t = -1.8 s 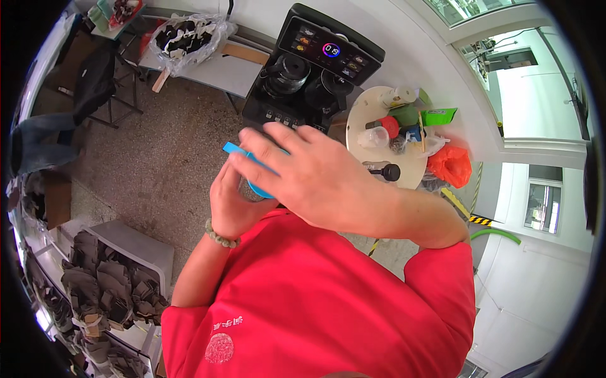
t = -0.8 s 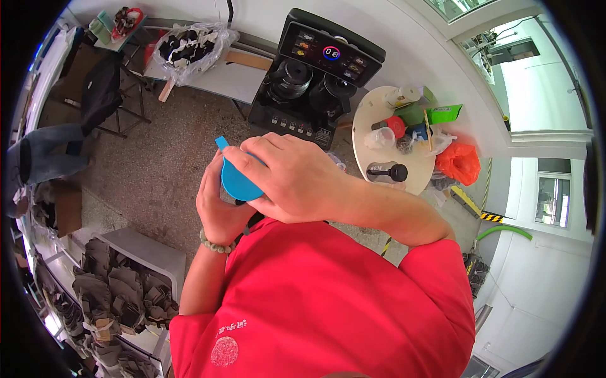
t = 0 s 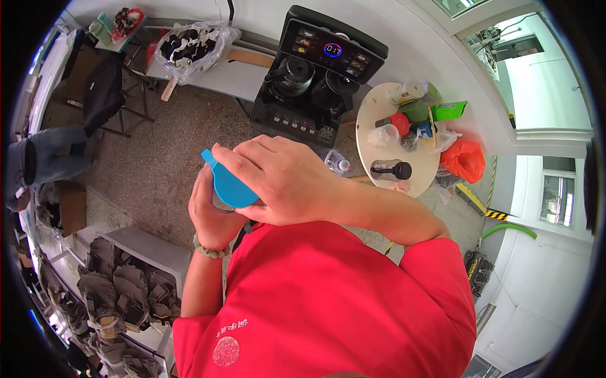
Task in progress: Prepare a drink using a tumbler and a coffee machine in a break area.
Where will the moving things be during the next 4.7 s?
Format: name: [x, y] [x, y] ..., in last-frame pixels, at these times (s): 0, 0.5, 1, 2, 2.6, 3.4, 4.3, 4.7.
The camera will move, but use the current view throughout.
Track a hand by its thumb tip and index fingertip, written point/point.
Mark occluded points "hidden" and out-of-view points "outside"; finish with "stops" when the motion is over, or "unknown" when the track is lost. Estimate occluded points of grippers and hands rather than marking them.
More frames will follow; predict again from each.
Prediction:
tumbler with blue lid: [235, 186] [214, 186] [167, 222] [171, 217] stops
left hand: [254, 190]/[222, 156] [233, 199]/[196, 167] [178, 230]/[139, 210] [184, 226]/[140, 206] [180, 225]/[138, 206] [180, 223]/[140, 205] [178, 227]/[139, 202] [185, 224]/[142, 204]
right hand: [246, 202]/[220, 152] [278, 145]/[285, 130] [293, 154]/[298, 151] [295, 152]/[301, 148] [291, 152]/[297, 146] [296, 154]/[302, 154] [295, 160]/[301, 160] [296, 155]/[304, 159]

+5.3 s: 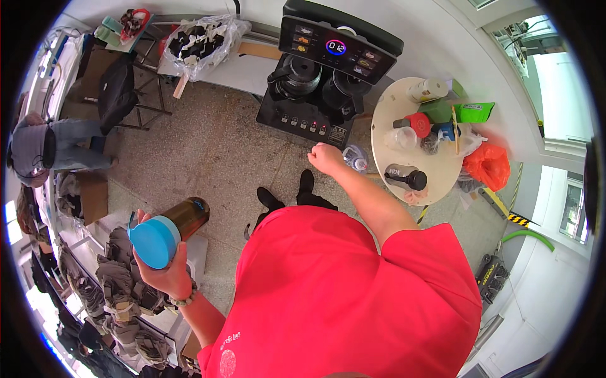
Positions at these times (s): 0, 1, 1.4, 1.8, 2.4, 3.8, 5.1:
tumbler with blue lid: [170, 232] [171, 236] [171, 237] [173, 237] [180, 243] [232, 371] outside
left hand: [182, 240]/[142, 223] [182, 244]/[142, 227] [181, 244]/[141, 229] [184, 244]/[143, 229] [190, 249]/[150, 236] [239, 367]/[221, 374] outside
right hand: [308, 156]/[317, 160] [310, 153]/[311, 148] [310, 151]/[311, 144] [310, 151]/[313, 145] [308, 154]/[311, 147] [298, 240]/[301, 234] [203, 324]/[204, 321]

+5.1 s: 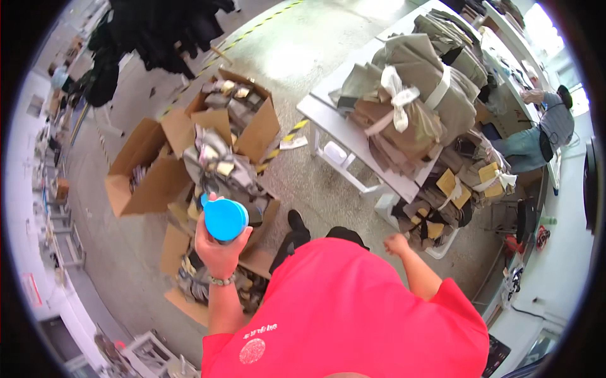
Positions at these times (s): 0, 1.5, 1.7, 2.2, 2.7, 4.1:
tumbler with blue lid: [226, 220] outside outside outside outside outside
left hand: [246, 222]/[214, 193] outside outside outside outside outside
right hand: [384, 239]/[385, 241] [280, 135]/[276, 143] [310, 84]/[305, 90] outside outside [449, 2]/[451, 7]

